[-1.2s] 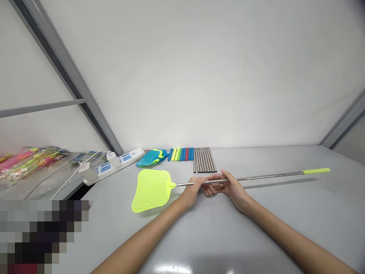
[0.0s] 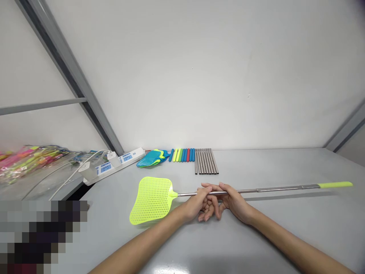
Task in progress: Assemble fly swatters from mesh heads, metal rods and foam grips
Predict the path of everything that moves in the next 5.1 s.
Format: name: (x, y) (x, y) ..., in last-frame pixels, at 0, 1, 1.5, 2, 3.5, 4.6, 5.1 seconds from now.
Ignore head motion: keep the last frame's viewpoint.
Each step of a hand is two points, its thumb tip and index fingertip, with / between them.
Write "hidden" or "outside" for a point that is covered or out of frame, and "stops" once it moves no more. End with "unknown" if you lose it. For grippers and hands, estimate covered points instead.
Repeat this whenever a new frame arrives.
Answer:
neon yellow telescopic fly swatter: (238, 192) (237, 186) (238, 181) (239, 181) (245, 180) (245, 188) (239, 184)
left hand: (212, 186)/(221, 217) (210, 181)/(221, 200) (208, 181)/(205, 175) (208, 181)/(206, 176) (202, 183)/(208, 200) unknown
right hand: (220, 183)/(203, 183) (218, 179)/(204, 191) (222, 175)/(219, 165) (223, 175)/(220, 167) (227, 175)/(221, 183) (221, 180)/(214, 207) (220, 177)/(211, 191)

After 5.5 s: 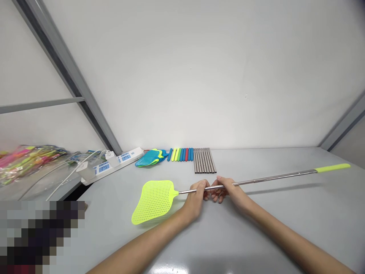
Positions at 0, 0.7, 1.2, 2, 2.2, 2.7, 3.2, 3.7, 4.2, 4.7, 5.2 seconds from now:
neon yellow telescopic fly swatter: (240, 183) (241, 184) (245, 197) (247, 186) (253, 185) (252, 185) (249, 195) (251, 197) (254, 202) (252, 200) (254, 203)
left hand: (203, 181)/(210, 195) (206, 183)/(216, 186) (209, 189)/(217, 176) (203, 175)/(219, 175) (195, 171)/(212, 173) (182, 170)/(189, 169) (181, 174)/(190, 173) (180, 185)/(188, 184) (181, 187)/(190, 186) (183, 190)/(193, 189) (184, 192)/(199, 193)
right hand: (218, 176)/(212, 193) (218, 180)/(218, 205) (214, 188)/(222, 215) (217, 178)/(221, 202) (221, 174)/(224, 197) (219, 175)/(225, 196) (216, 181)/(216, 207) (216, 185)/(211, 217) (214, 189)/(208, 223) (211, 193)/(209, 228) (211, 195)/(206, 226)

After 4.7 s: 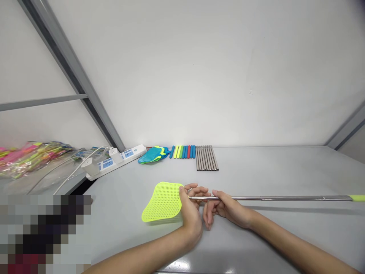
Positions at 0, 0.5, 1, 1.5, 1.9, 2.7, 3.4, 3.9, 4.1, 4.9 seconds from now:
neon yellow telescopic fly swatter: (255, 198) (257, 201) (258, 202) (257, 203) (254, 200) (242, 197) (238, 183) (225, 175) (225, 175) (230, 175)
left hand: (185, 186)/(195, 186) (186, 188)/(201, 190) (187, 189)/(203, 196) (190, 188)/(205, 194) (191, 188)/(214, 195) (205, 186)/(218, 191) (191, 176)/(202, 179) (191, 174)/(198, 178) (193, 174)/(200, 179) (203, 176)/(212, 187)
right hand: (213, 190)/(211, 224) (213, 192)/(208, 223) (212, 192)/(210, 229) (204, 191)/(190, 198) (204, 190)/(191, 197) (205, 189)/(205, 210) (217, 177)/(227, 191) (229, 169)/(237, 181) (230, 169)/(237, 181) (233, 169)/(238, 181)

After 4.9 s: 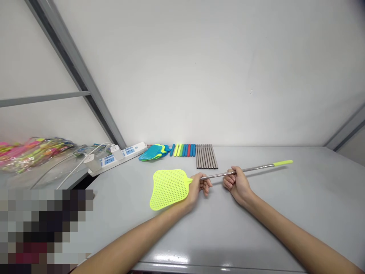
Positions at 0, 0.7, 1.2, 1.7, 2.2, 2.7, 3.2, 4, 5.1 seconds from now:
neon yellow telescopic fly swatter: (228, 174) (222, 182) (220, 180) (216, 177) (218, 188) (216, 191) (216, 188) (217, 181) (221, 178)
left hand: (202, 173)/(210, 185) (209, 178)/(223, 199) (207, 179)/(219, 194) (206, 175)/(215, 188) (207, 181)/(213, 205) (211, 185)/(212, 212) (211, 181)/(212, 210) (210, 175)/(214, 190) (204, 172)/(207, 181)
right hand: (231, 168)/(236, 179) (220, 176)/(223, 198) (220, 173)/(225, 187) (223, 168)/(230, 181) (217, 181)/(224, 210) (216, 183)/(221, 222) (215, 181)/(215, 218) (216, 178)/(217, 191) (217, 173)/(221, 189)

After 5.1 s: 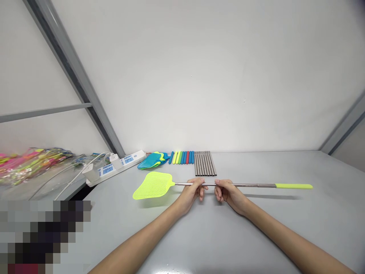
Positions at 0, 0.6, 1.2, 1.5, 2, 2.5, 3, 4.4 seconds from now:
neon yellow telescopic fly swatter: (220, 185) (215, 183) (220, 184) (222, 183) (224, 181) (226, 181) (226, 181) (225, 193)
left hand: (203, 179)/(206, 188) (207, 185)/(216, 182) (201, 177)/(215, 184) (201, 178)/(214, 183) (201, 178)/(211, 183) (201, 179)/(211, 182) (202, 179)/(210, 182) (212, 202)/(223, 221)
right hand: (216, 180)/(221, 196) (218, 177)/(220, 196) (217, 180)/(220, 199) (219, 180)/(221, 194) (222, 175)/(217, 181) (227, 174)/(221, 179) (227, 172)/(223, 180) (221, 182)/(226, 205)

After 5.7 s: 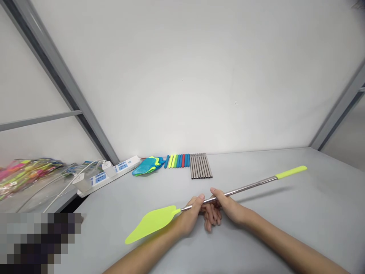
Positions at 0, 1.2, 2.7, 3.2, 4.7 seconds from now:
neon yellow telescopic fly swatter: (222, 196) (223, 194) (223, 193) (220, 183) (221, 190)
left hand: (202, 193)/(216, 223) (202, 190)/(215, 218) (206, 194)/(207, 219) (200, 188)/(201, 209) (198, 192)/(209, 211)
right hand: (212, 189)/(212, 222) (211, 189)/(213, 216) (209, 188)/(214, 216) (228, 167)/(237, 180) (259, 162)/(266, 169)

